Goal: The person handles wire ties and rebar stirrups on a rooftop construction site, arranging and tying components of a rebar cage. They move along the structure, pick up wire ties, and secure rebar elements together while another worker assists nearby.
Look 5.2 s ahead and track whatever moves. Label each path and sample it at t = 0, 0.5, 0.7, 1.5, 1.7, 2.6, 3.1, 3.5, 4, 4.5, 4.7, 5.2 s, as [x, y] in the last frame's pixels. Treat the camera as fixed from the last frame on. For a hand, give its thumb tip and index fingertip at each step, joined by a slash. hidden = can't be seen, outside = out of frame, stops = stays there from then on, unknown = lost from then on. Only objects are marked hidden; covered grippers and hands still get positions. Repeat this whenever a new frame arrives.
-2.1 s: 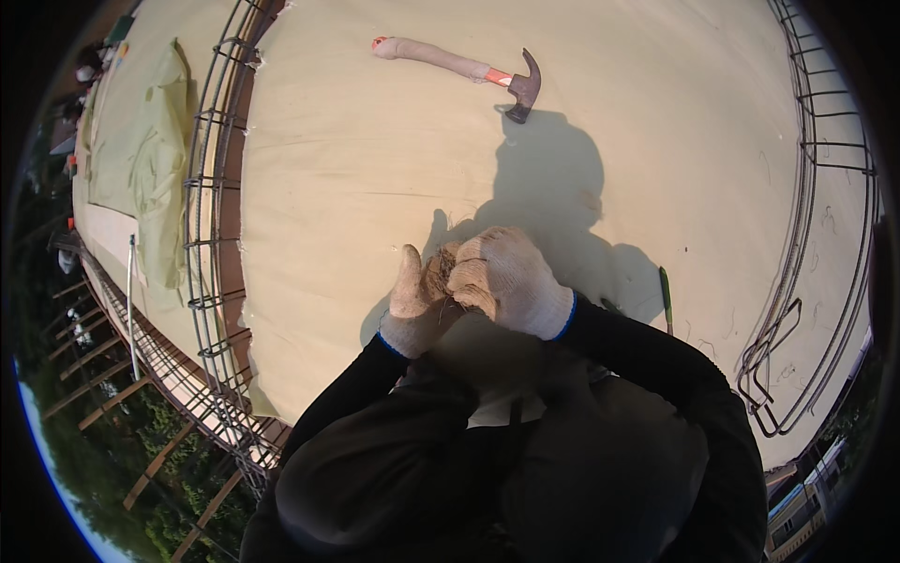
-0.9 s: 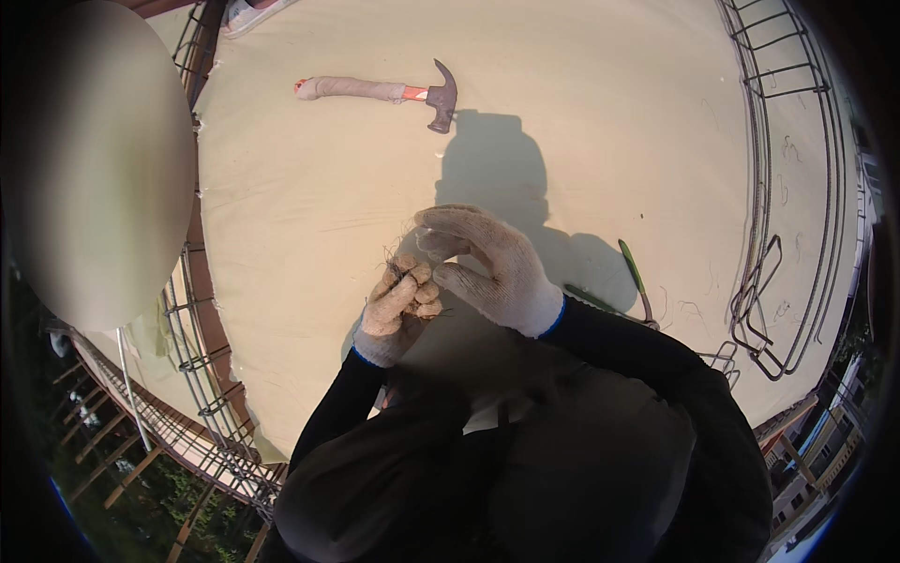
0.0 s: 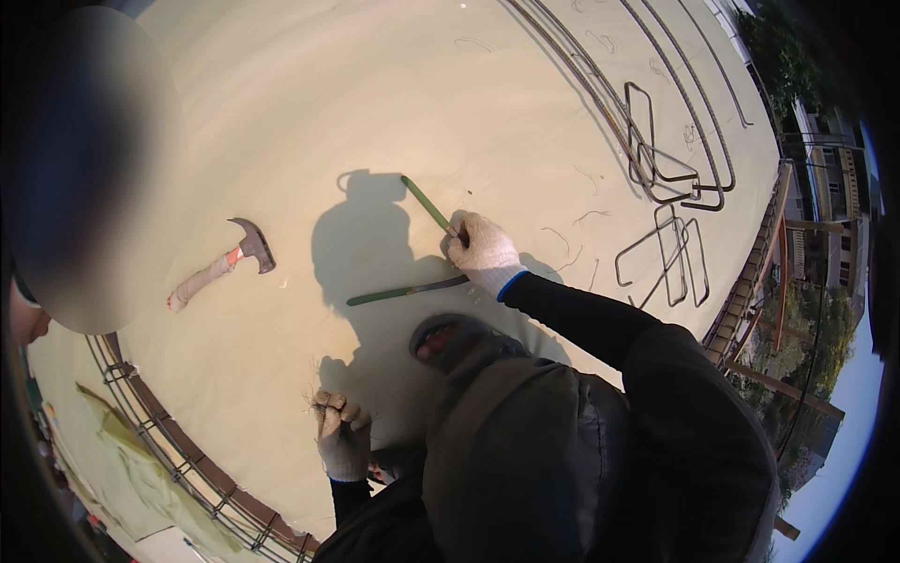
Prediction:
tangled bundle of tie wire scraps: [330, 410] [331, 416] [334, 412] [333, 411] [331, 410] [333, 408] [334, 407] [336, 374] [326, 366] [324, 409] [326, 407] [342, 404]
green-handled pincers: [450, 234] [429, 246] stops
hooked tie wire scrap: [472, 44] [472, 44] [472, 44] [472, 44] [472, 44] [472, 44] [472, 44] [472, 44] [472, 44] [472, 44] [476, 58] [454, 95]
curved tie wire scrap: [591, 215] [591, 215] [591, 173] [564, 251] [579, 240] [592, 278] [583, 259] [378, 263] hidden hidden hidden hidden
left hand: [331, 405]/[325, 399] [325, 419]/[318, 406] [329, 415]/[321, 402] [330, 411]/[321, 401] [328, 410]/[320, 401] [330, 408]/[322, 398] [332, 404]/[325, 396] [308, 378]/[329, 350] [307, 363]/[320, 347] [311, 405]/[319, 398] [317, 403]/[320, 396] [323, 389]/[330, 380]
right hand: [454, 242]/[458, 237] [594, 227]/[597, 195] [603, 191]/[610, 163] [566, 269]/[563, 257] [583, 257]/[585, 251] [579, 289]/[586, 308] [575, 276]/[584, 280] [407, 291]/[415, 286] [352, 333]/[347, 325] [487, 49]/[494, 42] [480, 63]/[482, 64] [476, 101]/[480, 98]

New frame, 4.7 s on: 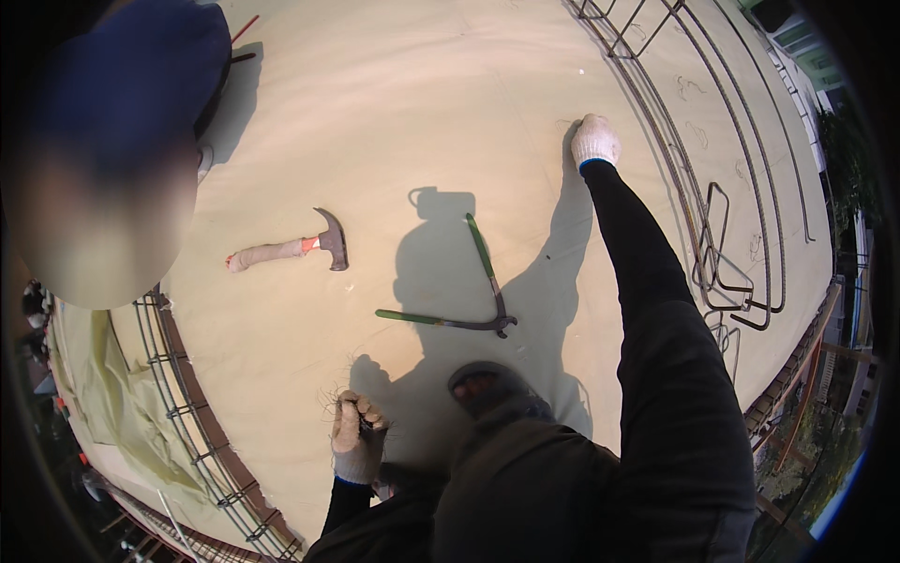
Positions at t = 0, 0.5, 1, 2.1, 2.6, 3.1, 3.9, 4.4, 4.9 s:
tangled bundle of tie wire scraps: [352, 411] [368, 412] [374, 408] [370, 421] [368, 416] [370, 407] [379, 400] [355, 374] [563, 256]
hooked tie wire scrap: [579, 124] [552, 154] [459, 269] hidden hidden hidden hidden hidden hidden
left hand: [345, 404]/[350, 399] [355, 394]/[363, 387] [359, 395]/[370, 385] [355, 408]/[372, 408] [359, 405]/[374, 410] [364, 394]/[374, 400] [374, 379]/[383, 384] [341, 349]/[354, 352] [569, 204]/[572, 225]
right hand: [582, 130]/[583, 131] [570, 166]/[574, 164] [462, 283]/[474, 277] [569, 482]/[581, 477] [484, 458]/[508, 454] [495, 450]/[516, 441] [640, 520]/[645, 512] [672, 383]/[672, 384] [705, 315]/[705, 316]

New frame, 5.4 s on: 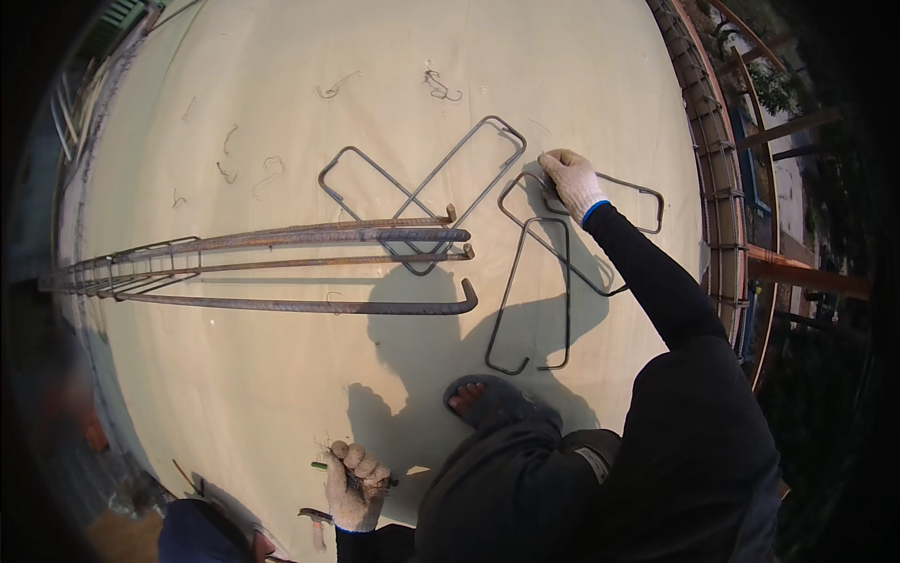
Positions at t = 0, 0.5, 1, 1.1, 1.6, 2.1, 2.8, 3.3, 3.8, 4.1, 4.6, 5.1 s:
tangled bundle of tie wire scraps: [352, 473] [410, 436] [420, 380] [438, 376] [458, 363] [432, 368] [398, 367] [397, 372] [430, 366] [474, 352] [423, 369] [408, 379]
rectangular rebar stirrup: [562, 234] [562, 234] [545, 275] [538, 281] [506, 274] stops
small knotted clump of tie wire: [442, 87] [442, 87] [442, 87] [442, 87] [442, 87] [442, 87] [442, 87] [433, 97] [550, 179] [480, 351] hidden hidden
left hand: [322, 451]/[338, 455] [384, 419]/[401, 417] [405, 356]/[419, 358] [427, 355]/[440, 357] [455, 354]/[466, 355] [441, 365]/[444, 363] [411, 354]/[407, 360] [406, 357]/[404, 366] [438, 354]/[438, 348] [475, 355]/[481, 342] [396, 364]/[426, 362] [411, 363]/[414, 372]
right hand: [545, 157]/[539, 164] [551, 192]/[553, 196] [533, 224]/[531, 239] [524, 242]/[524, 255] [482, 349]/[478, 346] [532, 202]/[532, 198] [505, 88]/[512, 88] [456, 99]/[462, 97] [553, 182]/[553, 183] [502, 357]/[497, 348] [509, 260]/[504, 256] [476, 110]/[479, 108]

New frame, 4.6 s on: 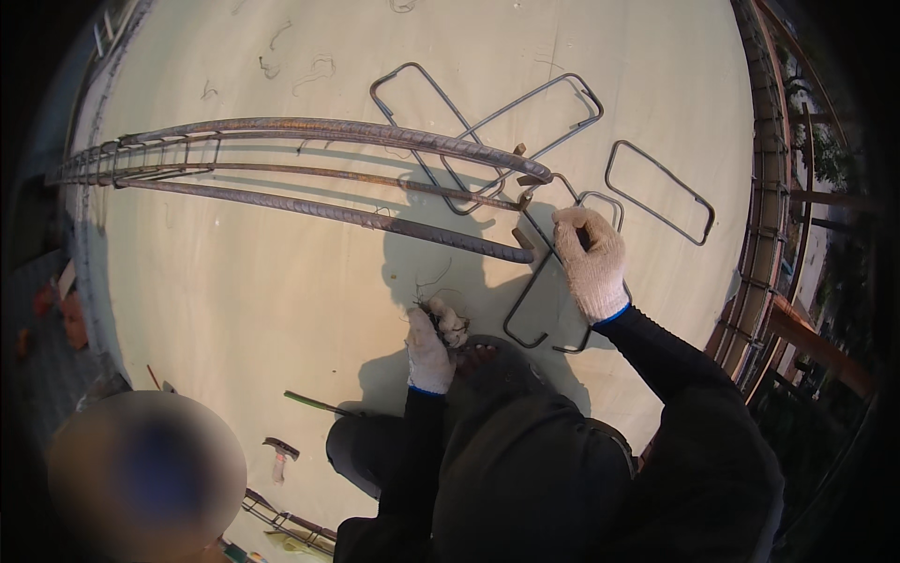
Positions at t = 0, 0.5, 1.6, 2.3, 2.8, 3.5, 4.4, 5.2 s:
tangled bundle of tie wire scraps: [436, 317] [416, 323] [393, 337] [398, 320] [387, 311] [363, 332] [376, 322] [375, 324]
left hand: [409, 305]/[440, 309] [424, 307]/[425, 317] [383, 317]/[391, 323] [370, 308]/[397, 295] [375, 294]/[396, 281] [349, 315]/[362, 329] [363, 303]/[371, 306] [362, 308]/[371, 308]
right hand: [560, 223]/[555, 217] [551, 66]/[553, 65] [431, 298]/[427, 292] [393, 277]/[396, 274] [387, 301]/[384, 291] [409, 155]/[420, 150] [389, 143]/[383, 133] [354, 149]/[352, 137]

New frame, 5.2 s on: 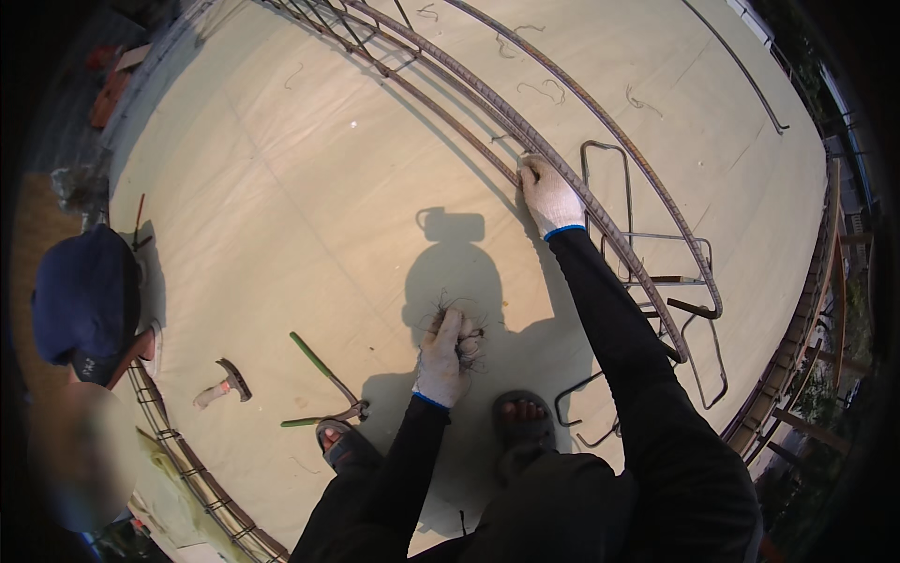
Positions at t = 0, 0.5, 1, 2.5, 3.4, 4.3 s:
tangled bundle of tie wire scraps: [454, 332] [459, 334] [462, 331] [478, 273] [341, 201] [381, 206]
twisted tie wire scrap: [641, 101] [641, 101] [641, 101] [641, 101] [641, 101] [554, 91]
left hand: [452, 310]/[459, 315] [459, 313]/[465, 318] [460, 310]/[465, 317] [485, 258]/[495, 254] [313, 176]/[329, 180] [359, 184]/[377, 207]
right hand: [527, 172]/[529, 160] [534, 158]/[533, 151] [546, 178]/[549, 174] [508, 261]/[509, 269] [679, 122]/[697, 112] [553, 102]/[560, 96]

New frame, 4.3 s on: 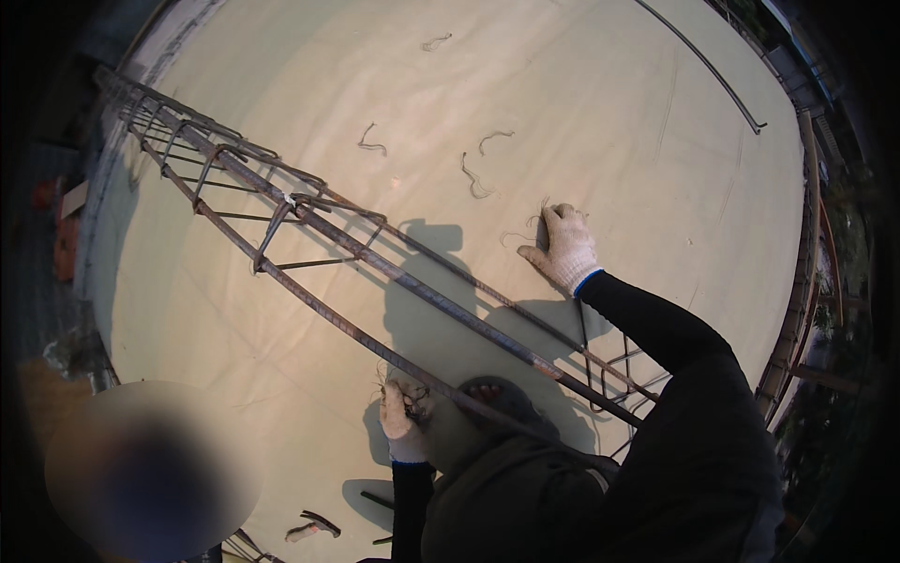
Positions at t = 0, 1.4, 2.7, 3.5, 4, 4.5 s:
tangled bundle of tie wire scraps: [408, 398] [399, 405] [278, 424] [283, 419] [312, 413] [321, 400]
left hand: [381, 385]/[403, 396] [379, 386]/[396, 392] [280, 450]/[303, 377] [304, 398]/[320, 382] [319, 395]/[327, 374] [311, 392]/[313, 378]
right hand: [540, 231]/[545, 216] [472, 189]/[473, 158] [295, 430]/[250, 415] [355, 464]/[305, 444] [305, 417]/[264, 381] [298, 368]/[275, 348]

